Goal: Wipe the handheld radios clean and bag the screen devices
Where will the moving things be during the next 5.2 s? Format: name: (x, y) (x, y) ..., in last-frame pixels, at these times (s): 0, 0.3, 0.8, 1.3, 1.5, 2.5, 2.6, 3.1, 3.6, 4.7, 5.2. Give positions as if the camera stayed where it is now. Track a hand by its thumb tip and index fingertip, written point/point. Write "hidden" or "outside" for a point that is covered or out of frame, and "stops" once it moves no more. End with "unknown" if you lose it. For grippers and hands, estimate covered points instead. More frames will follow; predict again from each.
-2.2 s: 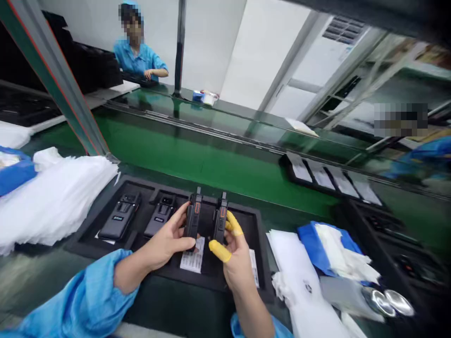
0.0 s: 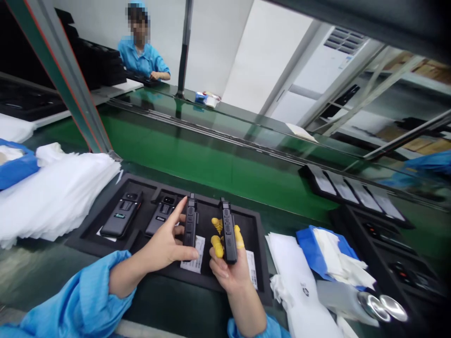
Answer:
black handheld radio: (190, 226) (190, 226) (190, 225) (188, 228) (189, 232) (182, 226) (179, 231) (195, 215) (207, 217) (206, 213) (206, 213)
black handheld radio: (228, 231) (226, 233) (227, 233) (226, 233) (227, 234) (231, 236) (232, 236) (254, 219) (240, 221) (240, 225) (240, 225)
black handheld radio: (121, 215) (121, 215) (121, 215) (121, 215) (121, 215) (121, 215) (121, 215) (121, 215) (121, 215) (115, 207) (123, 219)
black handheld radio: (161, 214) (161, 214) (161, 214) (161, 214) (161, 214) (161, 214) (161, 214) (161, 214) (161, 214) (149, 214) (187, 221)
left hand: (198, 251)/(184, 198) (199, 255)/(184, 198) (199, 256)/(184, 198) (195, 238)/(186, 201) (193, 241)/(188, 202) (192, 244)/(186, 204) (185, 240)/(185, 206) (206, 212)/(199, 199) (205, 219)/(206, 200) (119, 212)/(115, 193) (134, 210)/(132, 218)

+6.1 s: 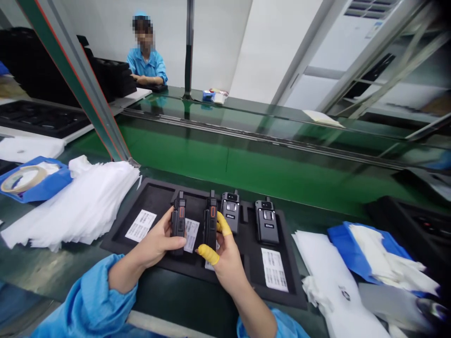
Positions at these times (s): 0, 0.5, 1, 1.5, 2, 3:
black handheld radio: (178, 223) (178, 223) (171, 223) (162, 213) (152, 212) (164, 222)
black handheld radio: (211, 225) (208, 224) (206, 226) (200, 226) (210, 224) (206, 234)
left hand: (186, 240)/(186, 208) (185, 241)/(185, 206) (179, 232)/(184, 204) (160, 205)/(173, 203) (155, 208)/(166, 202) (181, 249)/(169, 197)
right hand: (198, 245)/(215, 213) (199, 246)/(215, 216) (202, 245)/(216, 217) (224, 233)/(213, 230) (226, 224)/(210, 227) (224, 231)/(205, 234)

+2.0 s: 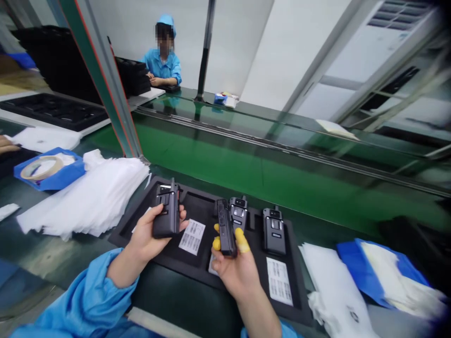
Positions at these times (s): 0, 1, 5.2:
black handheld radio: (166, 209) (187, 220) (164, 187)
black handheld radio: (225, 227) (228, 236) (199, 198)
left hand: (165, 205)/(177, 201) (190, 248)/(180, 196) unknown

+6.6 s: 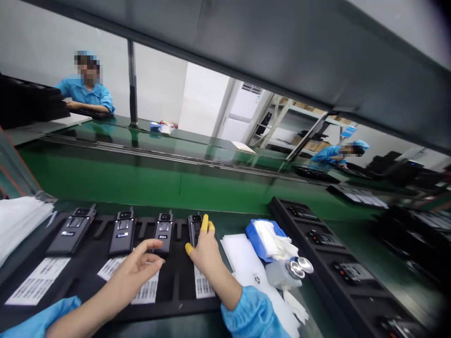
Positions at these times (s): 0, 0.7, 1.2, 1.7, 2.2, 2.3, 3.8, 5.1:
black handheld radio: (196, 230) (155, 266) (150, 270) (151, 271) (149, 275) (149, 277) (148, 294) (150, 302)
small white wiping cloth: hidden (235, 281) (236, 277) (237, 277) (237, 275) (237, 278) hidden (166, 281)
left hand: (165, 255)/(163, 245) (164, 243)/(168, 245) (161, 246)/(167, 251) (160, 249)/(167, 251) (161, 259)/(165, 254) (162, 259)/(165, 254) (138, 325)/(138, 288) (126, 336)/(142, 285)
right hand: (190, 243)/(206, 215) (241, 280)/(235, 273) (248, 268)/(241, 269) (246, 272)/(244, 258) (245, 273)/(233, 260) (245, 281)/(233, 271) (223, 272)/(210, 263) (163, 287)/(141, 286)

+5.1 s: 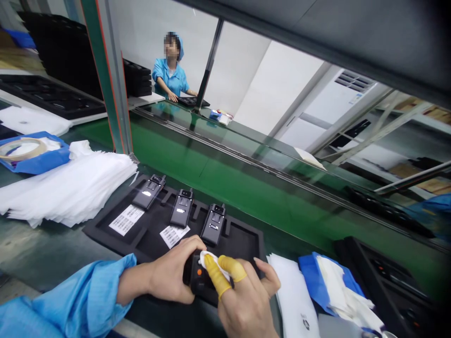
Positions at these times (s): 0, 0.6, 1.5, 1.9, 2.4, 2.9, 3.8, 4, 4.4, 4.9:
black handheld radio: (201, 275) (199, 273) (197, 274) (199, 276) (200, 274) (197, 265) (197, 268) (197, 267) (197, 270) (232, 232)
small white wiping cloth: (210, 262) (206, 259) (202, 256) (205, 261) (214, 272) (221, 260) (211, 255) (221, 253) (216, 253) (267, 284)
left hand: (186, 294)/(203, 260) (187, 293)/(203, 259) (188, 291)/(203, 261) (187, 292)/(203, 259) (189, 292)/(205, 261) (191, 288)/(204, 256) (191, 289)/(205, 257) (189, 289)/(204, 258) (190, 290)/(204, 260) (246, 248)/(239, 207)
right hand: (232, 277)/(210, 264) (227, 273)/(205, 261) (224, 265)/(203, 253) (229, 269)/(206, 259) (232, 279)/(210, 270) (243, 279)/(220, 259) (223, 280)/(209, 269) (234, 275)/(219, 266) (233, 268)/(216, 260) (273, 301)/(272, 289)

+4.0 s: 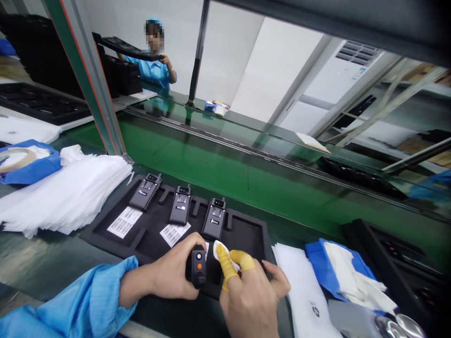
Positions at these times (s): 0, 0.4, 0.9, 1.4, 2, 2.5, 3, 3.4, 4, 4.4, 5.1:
black handheld radio: (214, 218) (214, 218) (214, 218) (214, 218) (222, 213) (194, 263) (194, 263) (193, 267) (196, 263) (196, 268) (195, 267)
black handheld radio: (198, 266) (198, 269) (231, 227) (253, 227) (249, 228) stops
small white wiping cloth: (220, 251) (215, 250) (271, 276) (279, 283) (271, 279) (225, 256) (212, 254) (199, 251) (214, 253) (200, 265) (206, 265)
left hand: (190, 289)/(203, 256) (191, 290)/(204, 259) (246, 243)/(237, 200) (265, 217)/(253, 205) (224, 224)/(216, 188) (184, 277)/(207, 251) stops
right hand: (235, 273)/(218, 264) (233, 265)/(215, 258) (279, 293)/(277, 282) (282, 296)/(294, 294) (274, 291)/(279, 284) (244, 275)/(230, 257) (228, 274)/(211, 259) (216, 270)/(198, 254) (228, 276)/(214, 260) (217, 276)/(196, 261) (226, 279)/(207, 266)

